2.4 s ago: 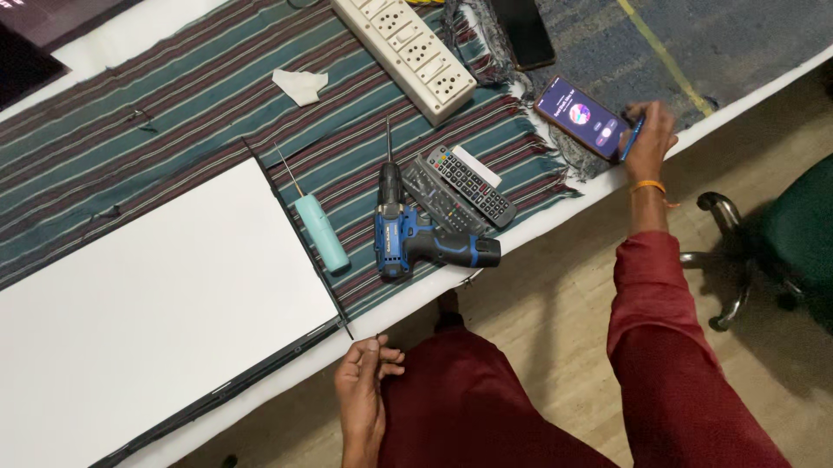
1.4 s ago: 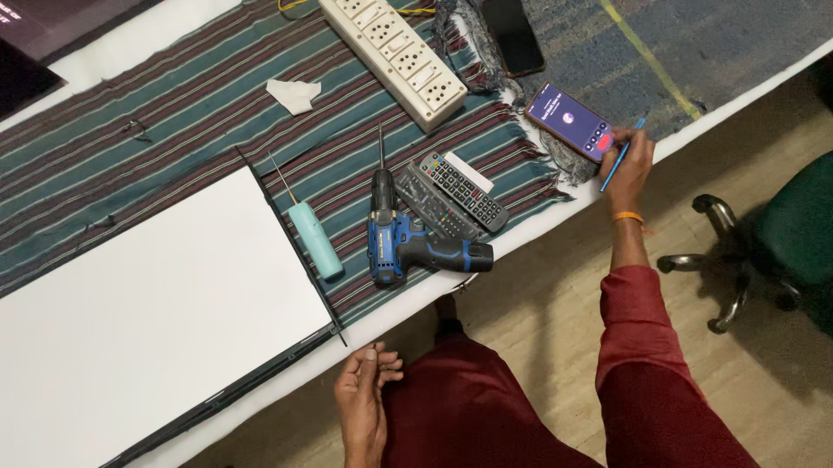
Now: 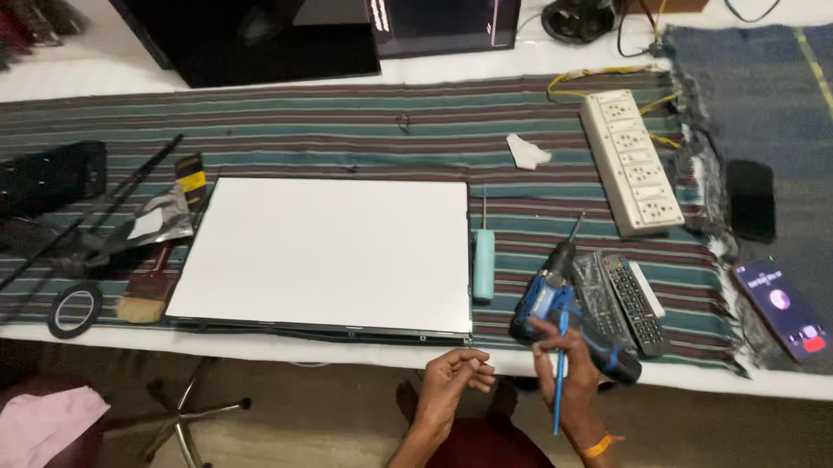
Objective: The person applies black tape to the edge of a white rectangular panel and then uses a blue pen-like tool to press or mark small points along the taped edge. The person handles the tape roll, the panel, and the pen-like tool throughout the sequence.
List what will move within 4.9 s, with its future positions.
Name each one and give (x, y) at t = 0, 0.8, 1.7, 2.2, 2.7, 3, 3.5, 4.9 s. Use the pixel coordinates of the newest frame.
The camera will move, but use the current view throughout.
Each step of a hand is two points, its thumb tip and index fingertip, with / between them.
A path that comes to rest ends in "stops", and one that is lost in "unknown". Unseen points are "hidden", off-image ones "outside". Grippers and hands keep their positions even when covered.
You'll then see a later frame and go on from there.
blue pen-like craft knife: (561, 364) (425, 403) (424, 426) (476, 413) (508, 366) (525, 356) (516, 380) (536, 411)
left hand: (476, 360)/(487, 360) (396, 369)/(409, 360) (405, 398)/(410, 392) (443, 385)/(454, 384) (471, 337)/(487, 332) (482, 336)/(484, 328) (487, 343)/(498, 341) (502, 373)/(515, 372)
right hand: (539, 347)/(546, 345) (407, 396)/(407, 389) (398, 410)/(409, 409) (459, 383)/(463, 391) (486, 346)/(494, 356) (494, 340)/(510, 347) (505, 365)/(505, 365) (512, 389)/(519, 390)

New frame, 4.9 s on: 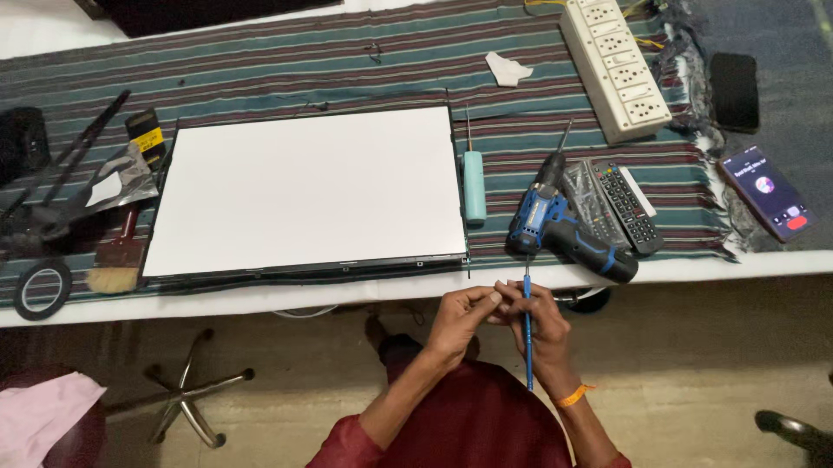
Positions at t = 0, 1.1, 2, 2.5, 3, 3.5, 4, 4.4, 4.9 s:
blue pen-like craft knife: (528, 326) hidden (555, 315) (491, 283) (551, 288) (527, 269) (524, 271) (525, 278) (524, 259)
right hand: (506, 309)/(513, 308) (558, 249)/(575, 259) (537, 283)/(530, 284) (462, 266)/(476, 256) (524, 274)/(510, 264) (502, 263)/(495, 261) (499, 261)/(493, 259) (498, 268)/(494, 266) (496, 259)/(493, 258)

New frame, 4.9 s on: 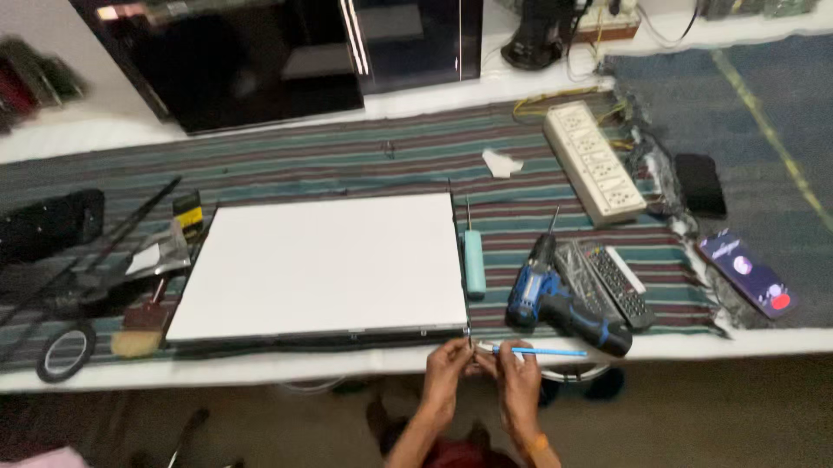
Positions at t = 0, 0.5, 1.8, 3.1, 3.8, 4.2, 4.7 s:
blue pen-like craft knife: (534, 351) (532, 364) (529, 363) (529, 366) (528, 366) (528, 368) (527, 361)
left hand: (471, 344)/(476, 339) (467, 357)/(472, 354) stops

